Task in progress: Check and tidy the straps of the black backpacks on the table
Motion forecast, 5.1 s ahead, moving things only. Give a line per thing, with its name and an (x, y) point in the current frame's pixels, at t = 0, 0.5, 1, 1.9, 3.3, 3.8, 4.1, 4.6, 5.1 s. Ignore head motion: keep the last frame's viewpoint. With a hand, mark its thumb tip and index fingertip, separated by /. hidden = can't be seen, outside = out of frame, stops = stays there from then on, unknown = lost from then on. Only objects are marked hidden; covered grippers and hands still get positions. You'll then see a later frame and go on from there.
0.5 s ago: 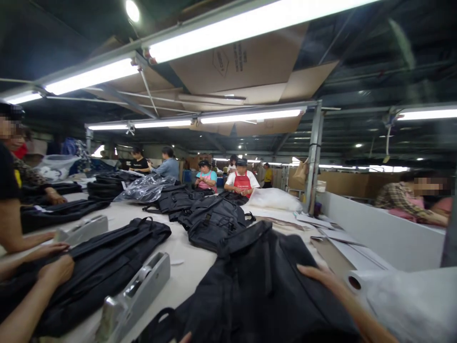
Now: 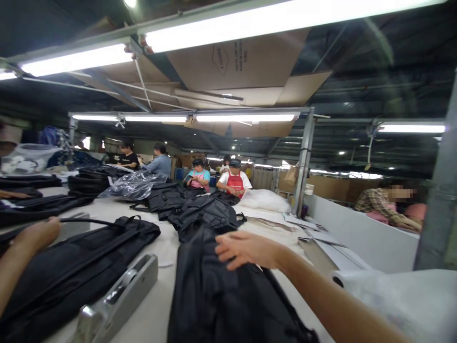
black backpack: (228, 300) (215, 307) (231, 322) (230, 304) (236, 318) (236, 301) (232, 304) (236, 299) (238, 302)
right hand: (221, 238)/(215, 242) (267, 318)/(276, 289) (289, 331)/(269, 289) (245, 270)/(233, 267) (220, 236)/(219, 241) (221, 240)/(216, 245) (218, 253)/(211, 255) (230, 234)/(225, 239) (244, 246)/(246, 255)

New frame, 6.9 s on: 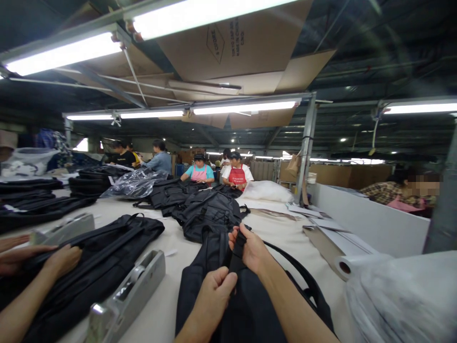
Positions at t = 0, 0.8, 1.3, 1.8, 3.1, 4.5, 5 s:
black backpack: (246, 300) (243, 314) (242, 300) (247, 301) (237, 312) (253, 297) (248, 289)
left hand: (241, 269)/(230, 288) (238, 259)/(225, 272) (226, 268)/(220, 286) (225, 266)/(222, 290) (221, 286)/(217, 306) (224, 304)/(219, 303) unknown
right hand: (239, 224)/(237, 228) (237, 211)/(236, 218) (232, 217)/(226, 225) (234, 221)/(229, 227) (243, 220)/(237, 224) (255, 228)/(255, 244) (304, 278)/(309, 282)

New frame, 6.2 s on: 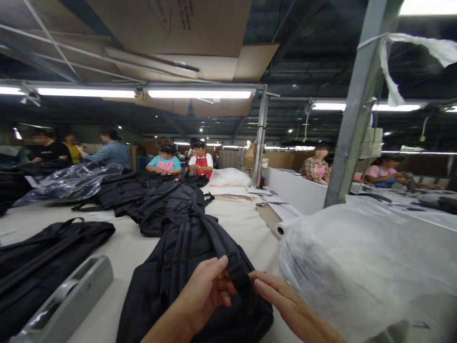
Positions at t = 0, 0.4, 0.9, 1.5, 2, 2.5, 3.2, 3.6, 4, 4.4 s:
black backpack: (189, 281) (194, 275) (202, 265) (211, 269) (195, 282) (194, 289) (191, 275) (192, 279) (191, 286) (192, 273)
left hand: (231, 257)/(232, 270) (241, 252)/(237, 261) (245, 236)/(263, 245) (252, 233)/(257, 250) (255, 309)/(258, 322) (246, 296)/(244, 304) (251, 273)/(250, 266) (251, 281)/(252, 287) (255, 241)/(253, 252) (268, 250)/(269, 254)
right hand: (254, 280)/(243, 281) (259, 289)/(260, 306) (256, 252)/(252, 266) (271, 245)/(270, 257) (272, 290)/(276, 318) (233, 228)/(227, 231) (237, 271)/(233, 272) (242, 259)/(228, 242) (239, 201)/(240, 208) (251, 205)/(250, 213)

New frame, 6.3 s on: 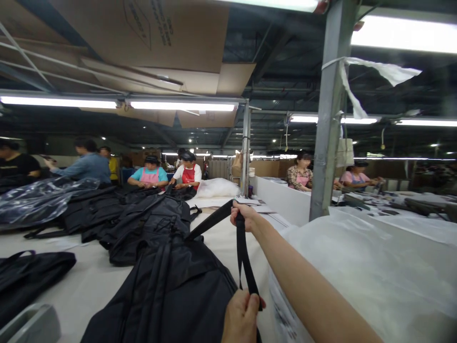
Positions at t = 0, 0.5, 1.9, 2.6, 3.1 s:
black backpack: (171, 295) (174, 286) (163, 342) (151, 328) (150, 329)
left hand: (256, 292)/(262, 308) (240, 261)/(236, 260) outside outside (116, 281)/(131, 322)
right hand: (233, 202)/(230, 206) (231, 200)/(231, 203) (151, 336)/outside (169, 226)/(166, 230) (149, 249)/(149, 254)

